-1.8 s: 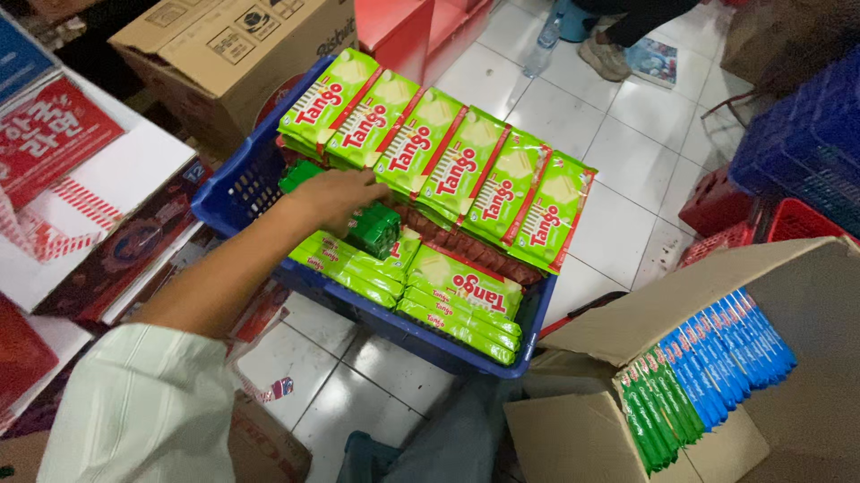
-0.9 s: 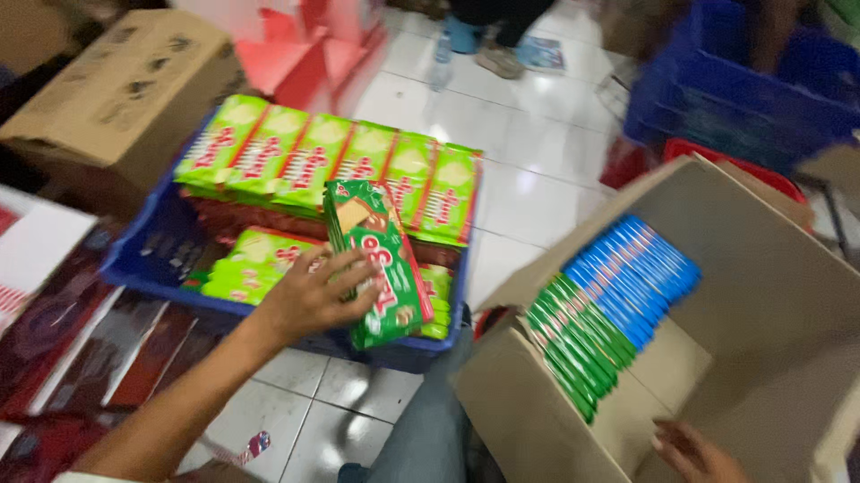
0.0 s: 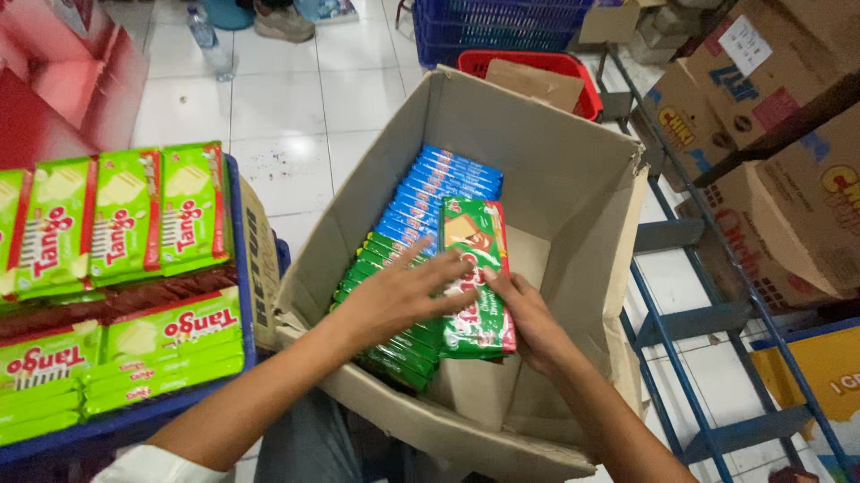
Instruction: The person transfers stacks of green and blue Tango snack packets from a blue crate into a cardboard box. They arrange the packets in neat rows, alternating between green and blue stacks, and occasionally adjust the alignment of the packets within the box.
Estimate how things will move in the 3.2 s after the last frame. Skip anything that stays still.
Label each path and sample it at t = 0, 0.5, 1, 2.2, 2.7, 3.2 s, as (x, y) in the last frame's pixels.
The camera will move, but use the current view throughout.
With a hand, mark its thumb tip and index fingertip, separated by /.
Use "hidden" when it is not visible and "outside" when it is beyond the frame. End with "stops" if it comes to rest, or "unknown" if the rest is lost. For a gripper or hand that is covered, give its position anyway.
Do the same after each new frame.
dark green Tango packet stack: (473, 278) (476, 284) (458, 294) (366, 339) (364, 334) (373, 334)
left hand: (417, 305)/(473, 302) (386, 349)/(392, 306) (362, 340)/(366, 338) (329, 355)/(364, 298) (337, 366)/(367, 298) (339, 363)/(369, 298)
right hand: (480, 269)/(478, 283) (465, 305)/(503, 269) (461, 325)/(482, 269) (375, 395)/(387, 335) (375, 378)/(382, 315) (399, 383)/(406, 326)

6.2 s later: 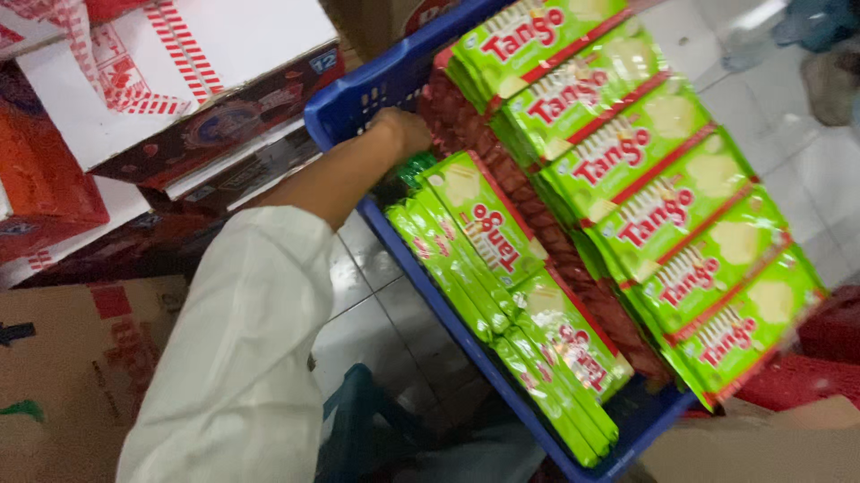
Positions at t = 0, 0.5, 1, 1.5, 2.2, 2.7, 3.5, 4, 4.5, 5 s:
dark green Tango packet stack: (414, 168) (459, 136) outside outside outside outside outside outside outside outside
left hand: (422, 146)/(417, 152) (447, 158)/(443, 68) unknown

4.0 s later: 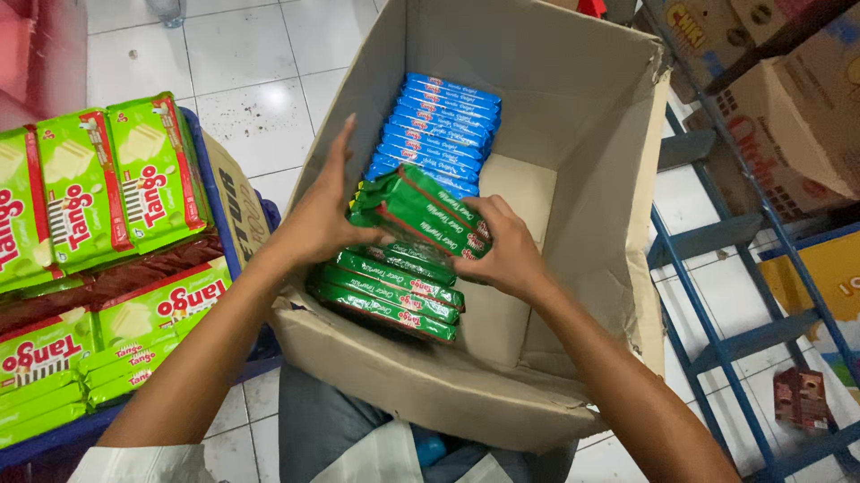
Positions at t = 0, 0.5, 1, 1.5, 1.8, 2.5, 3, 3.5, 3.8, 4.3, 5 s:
dark green Tango packet stack: (423, 215) (400, 263) (403, 267) (399, 264) (397, 267) (398, 266) (397, 268) (396, 266) (389, 264) (399, 268) (399, 268)
lime green Tango packet stack: (145, 356) (145, 356) (145, 356) (145, 356) (145, 356) (145, 356) (145, 356) (145, 356) (145, 356) (145, 356) (200, 335)
left hand: (393, 253)/(357, 128) (381, 308)/(389, 230) (379, 310)/(375, 228) (380, 304)/(372, 225) (384, 314)/(373, 218) (362, 334)/(380, 224) (353, 321)/(380, 229) (357, 314)/(384, 230) (365, 288)/(389, 225) (255, 293)/(249, 247) (194, 377)/(191, 315)
right hand: (452, 270)/(461, 212) (431, 278)/(423, 228) (441, 251)/(455, 255) (427, 370)/(435, 246) (431, 345)/(427, 238) (442, 346)/(417, 246) (430, 354)/(416, 244) (418, 353)/(411, 242) (396, 326)/(397, 256) (432, 271)/(435, 208) (447, 257)/(442, 221)

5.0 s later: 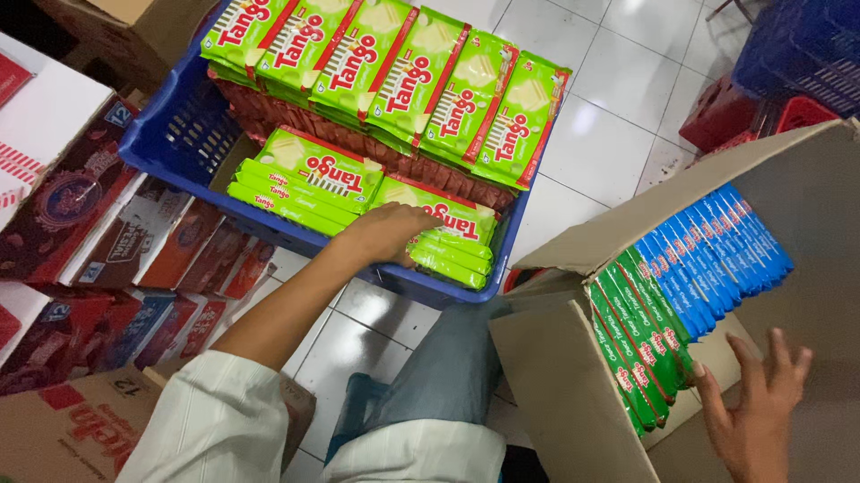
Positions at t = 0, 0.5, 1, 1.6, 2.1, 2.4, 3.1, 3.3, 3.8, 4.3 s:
lime green Tango packet stack: (437, 251) (441, 245) (522, 184) (829, 305) (737, 331) (718, 335) (655, 288) (653, 286) (661, 287) (678, 302)
left hand: (408, 274)/(441, 231) (409, 270)/(440, 223) (524, 212)/(515, 143) (771, 325)/outside (705, 343)/(811, 318) (620, 335)/(653, 261) (625, 337)/(643, 289) (623, 329)/(640, 287) (660, 325)/(681, 297) (374, 193)/(375, 181)
right hand: (704, 377)/(729, 346) (702, 386)/(717, 420) (711, 390)/(723, 421) (818, 407)/outside (747, 388)/(825, 362) (737, 400)/(786, 371) (668, 337)/(705, 316) (668, 331)/(715, 309) (664, 331)/(709, 302) (707, 378)/(714, 351)

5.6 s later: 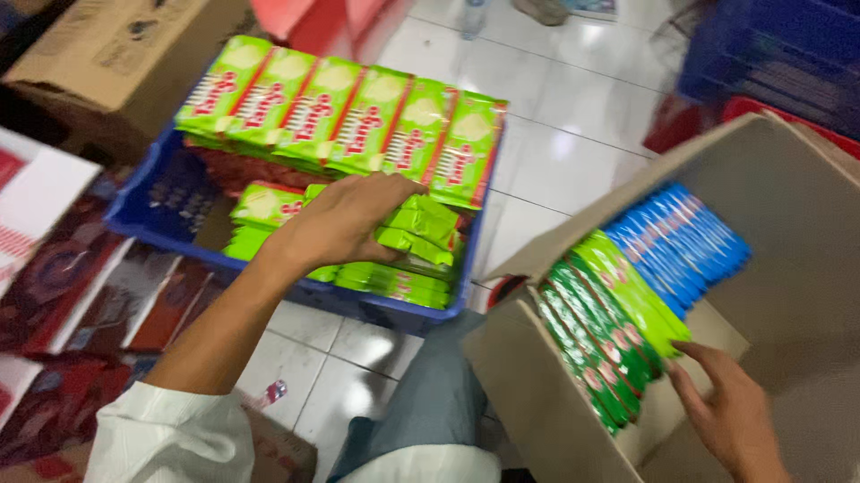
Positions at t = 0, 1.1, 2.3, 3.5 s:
lime green Tango packet stack: (383, 221) (679, 277) (677, 303) (640, 262)
left hand: (402, 271)/(425, 199) (697, 333)/(819, 323) (623, 325)/(634, 270) (620, 330)/(631, 276)
right hand: (672, 378)/(677, 354) (692, 366)/(772, 336) (709, 373)/(721, 323) (638, 239)/(631, 237)

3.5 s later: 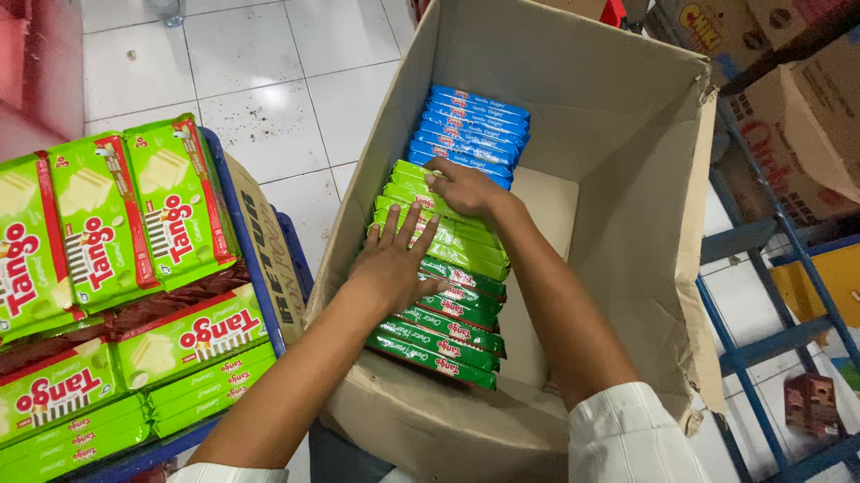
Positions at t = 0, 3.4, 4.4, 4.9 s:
lime green Tango packet bundle: hidden (43, 408) (479, 223) (492, 143)
left hand: (450, 291)/(434, 227) (109, 435)/(48, 363) (528, 223)/(420, 134) (451, 231)/(440, 187)
right hand: (424, 181)/(424, 176) (503, 297)/(529, 309) (493, 267)/(501, 221) (528, 170)/(520, 141)

